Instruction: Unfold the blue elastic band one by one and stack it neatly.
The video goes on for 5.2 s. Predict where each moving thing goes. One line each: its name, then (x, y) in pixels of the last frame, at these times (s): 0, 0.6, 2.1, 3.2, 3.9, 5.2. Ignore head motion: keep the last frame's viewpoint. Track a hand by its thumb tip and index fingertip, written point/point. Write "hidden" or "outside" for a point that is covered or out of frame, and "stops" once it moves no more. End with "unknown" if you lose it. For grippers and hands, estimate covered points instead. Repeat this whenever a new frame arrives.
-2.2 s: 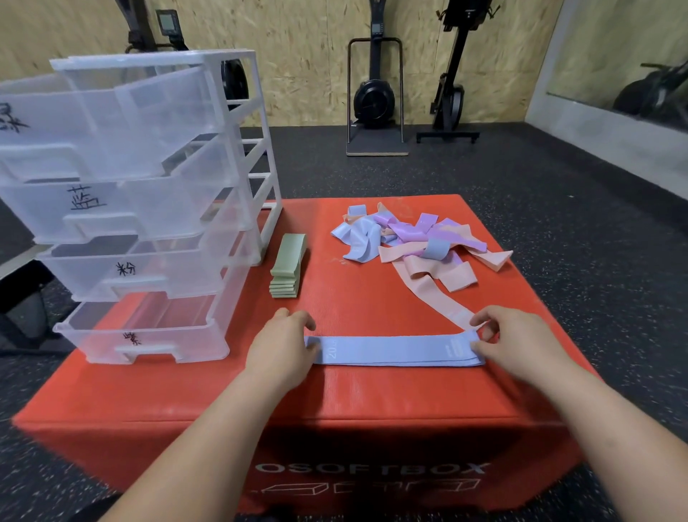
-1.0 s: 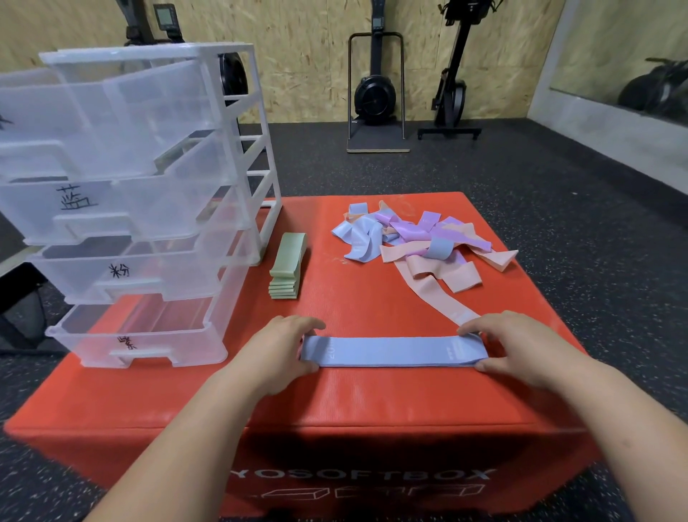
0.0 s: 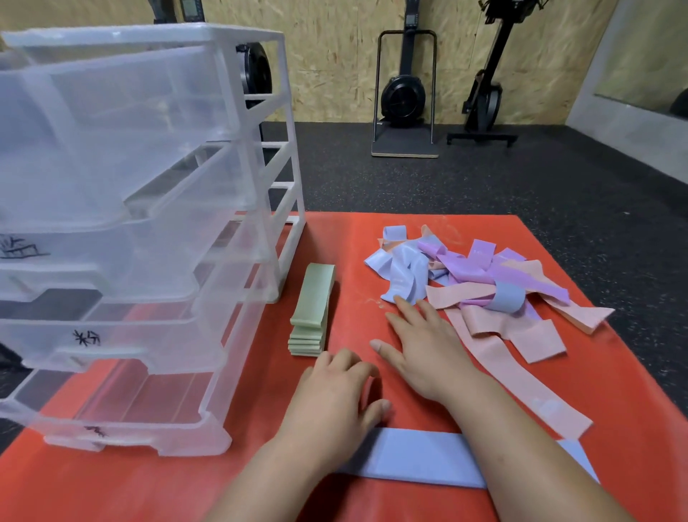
blue elastic band: (406, 273) (404, 288) (483, 366) (499, 347) (498, 406) (461, 455)
left hand: (390, 397)/(377, 366) (383, 408)/(375, 372) (425, 396)/(423, 358) (403, 386)/(394, 384) (376, 432)/(373, 390) (353, 435)/(363, 392)
right hand: (374, 340)/(386, 309) (399, 341)/(391, 342) (540, 349)/(530, 326) (625, 323)/(623, 313) (647, 407)/(638, 399) (576, 461)/(577, 429)

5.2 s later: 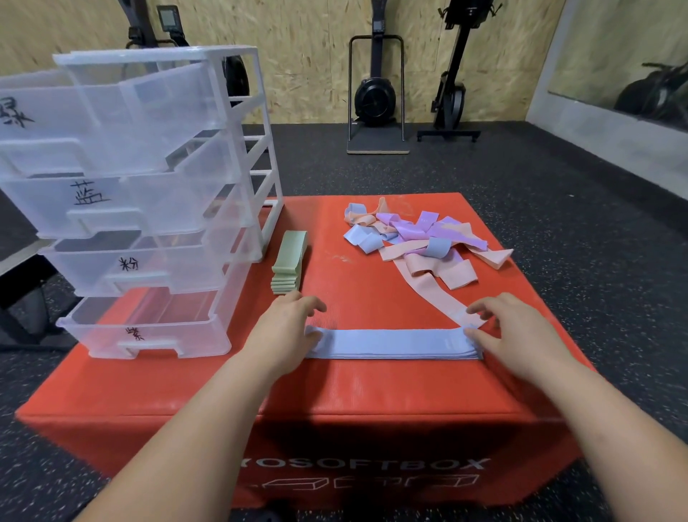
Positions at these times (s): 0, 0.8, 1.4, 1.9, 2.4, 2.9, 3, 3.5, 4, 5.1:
blue elastic band: (364, 238) (364, 238) (364, 238) (358, 234) (363, 226) (385, 258) (390, 266) (385, 292) (382, 265) (395, 298)
left hand: (318, 332)/(325, 304) (318, 357)/(325, 309) (351, 314)/(348, 283) (353, 296)/(346, 277) (352, 286)/(346, 269) (361, 271)/(354, 254) (365, 268)/(358, 249) (378, 263)/(376, 263) (341, 231)/(345, 229) (328, 284)/(329, 286)
right hand: (467, 335)/(468, 316) (460, 362)/(450, 326) (402, 297)/(400, 275) (380, 249)/(369, 244) (381, 214)/(380, 210) (400, 216)/(403, 214) (402, 227)/(404, 226) (382, 274)/(386, 259) (389, 291)/(388, 277) (448, 308)/(445, 286)

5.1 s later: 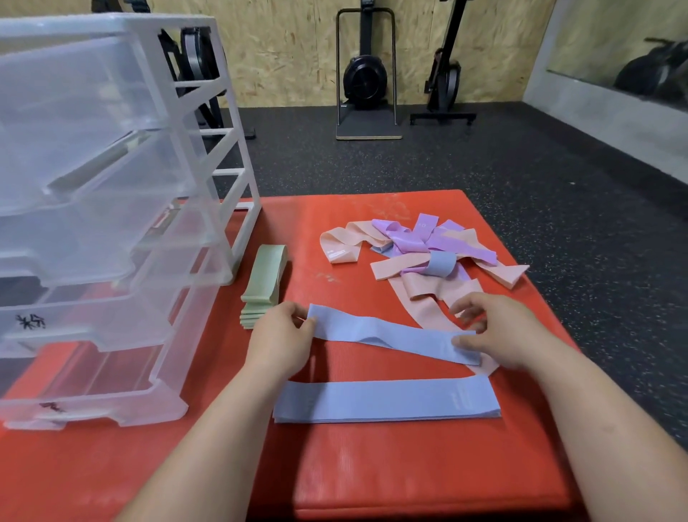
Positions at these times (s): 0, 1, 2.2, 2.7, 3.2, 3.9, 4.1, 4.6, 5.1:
blue elastic band: (391, 335) (385, 363) (390, 401) stops
blue elastic band: (441, 264) (441, 264) (441, 264) (441, 264) (441, 264) (441, 264) (431, 258) (455, 287) (426, 308)
left hand: (310, 318)/(311, 320) (274, 353)/(277, 356) (299, 422)/(309, 360) (321, 425)/(326, 356) (339, 409)/(337, 352) (359, 339)/(359, 312) (356, 339)/(355, 312) (362, 345)/(364, 321) (389, 306)/(391, 298)
right hand: (456, 347)/(452, 319) (486, 358)/(480, 327) (477, 420)/(460, 359) (472, 421)/(449, 360) (453, 401)/(441, 356) (432, 290)/(436, 269) (441, 276)/(434, 260) (470, 303)/(471, 284) (415, 326)/(396, 269)

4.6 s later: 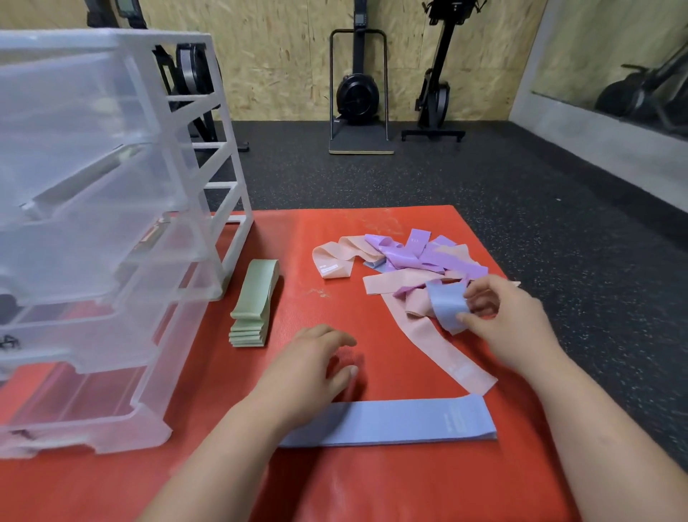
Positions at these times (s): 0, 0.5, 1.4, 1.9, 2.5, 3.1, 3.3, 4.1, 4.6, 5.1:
blue elastic band: (448, 305) (420, 326) (388, 346) (388, 320) (381, 355) (381, 413) (381, 415) (384, 418) stops
left hand: (355, 365)/(357, 340) (383, 324)/(385, 316) (358, 326)/(363, 322) (304, 302)/(308, 302) (280, 344)/(274, 333) (281, 404)/(281, 384) (287, 410)/(283, 379) (300, 447)/(312, 380) (323, 435)/(320, 372) (352, 367)/(347, 322)
right hand: (463, 321)/(465, 301) (409, 344)/(390, 287) (385, 347)/(375, 318) (452, 337)/(442, 316) (482, 360)/(480, 330) (473, 405)/(459, 372) (469, 410)/(450, 382) (465, 451)/(440, 388) (449, 438)/(436, 379) (384, 330)/(388, 297)

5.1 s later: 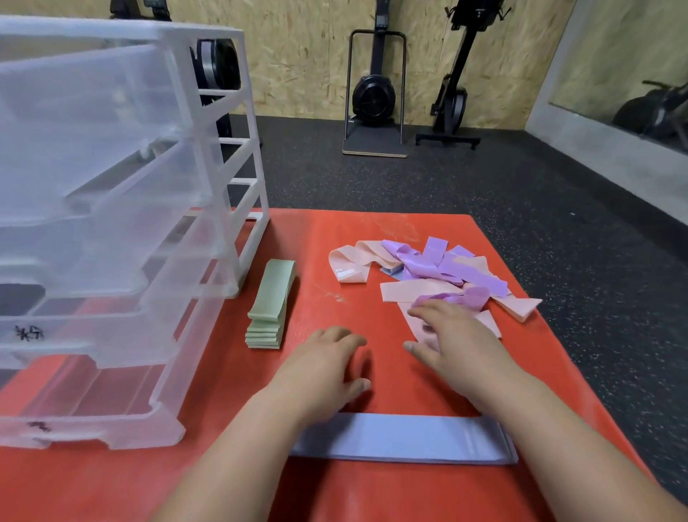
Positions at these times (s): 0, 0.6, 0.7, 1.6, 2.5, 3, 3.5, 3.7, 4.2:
blue elastic band: (393, 271) (393, 271) (396, 265) (402, 276) (394, 339) (393, 339) (393, 333) (397, 344) (400, 347)
left hand: (368, 377)/(365, 330) (362, 363)/(359, 327) (363, 364)/(359, 328) (365, 363)/(362, 335) (396, 343)/(394, 328) (367, 318)/(362, 340) (379, 335)/(378, 311) (399, 338)/(402, 308) (392, 336)/(401, 315)
right hand: (404, 341)/(408, 307) (379, 280)/(389, 266) (387, 272)/(395, 263) (449, 265)/(444, 251) (420, 345)/(410, 321) (437, 340)/(417, 322) (421, 337)/(413, 303) (410, 342)/(409, 296) (403, 346)/(412, 323)

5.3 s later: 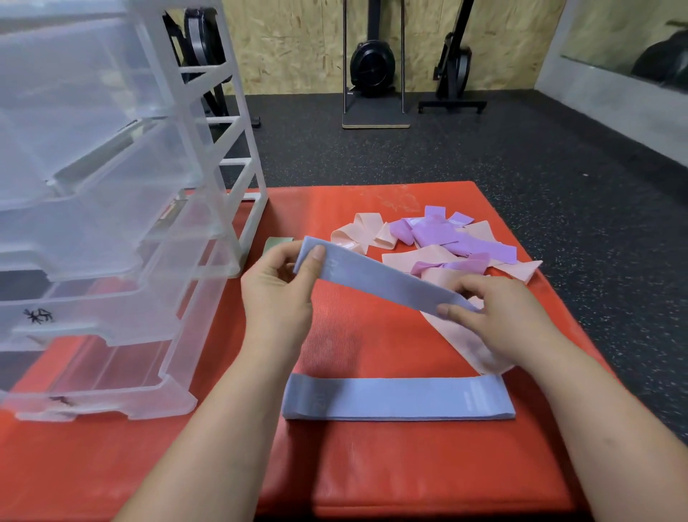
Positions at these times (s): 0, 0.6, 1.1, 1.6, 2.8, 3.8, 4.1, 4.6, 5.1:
blue elastic band: (387, 281) (403, 333) (400, 393) (401, 399) (406, 398) (415, 399) (416, 400) (407, 406) (349, 413)
left hand: (317, 253)/(320, 252) (297, 297)/(296, 306) (294, 368)/(287, 359) (296, 380)/(292, 354) (334, 415)/(339, 356) (367, 420)/(376, 381) (365, 422)/(374, 385) (439, 420)/(438, 383) (468, 387)/(440, 378)
right hand: (441, 309)/(445, 306) (497, 336)/(503, 316) (497, 382)/(500, 360) (487, 396)/(487, 371) (471, 423)/(451, 369) (488, 403)/(473, 367) (491, 405)/(481, 380) (479, 396)/(468, 354) (481, 360)/(464, 321)

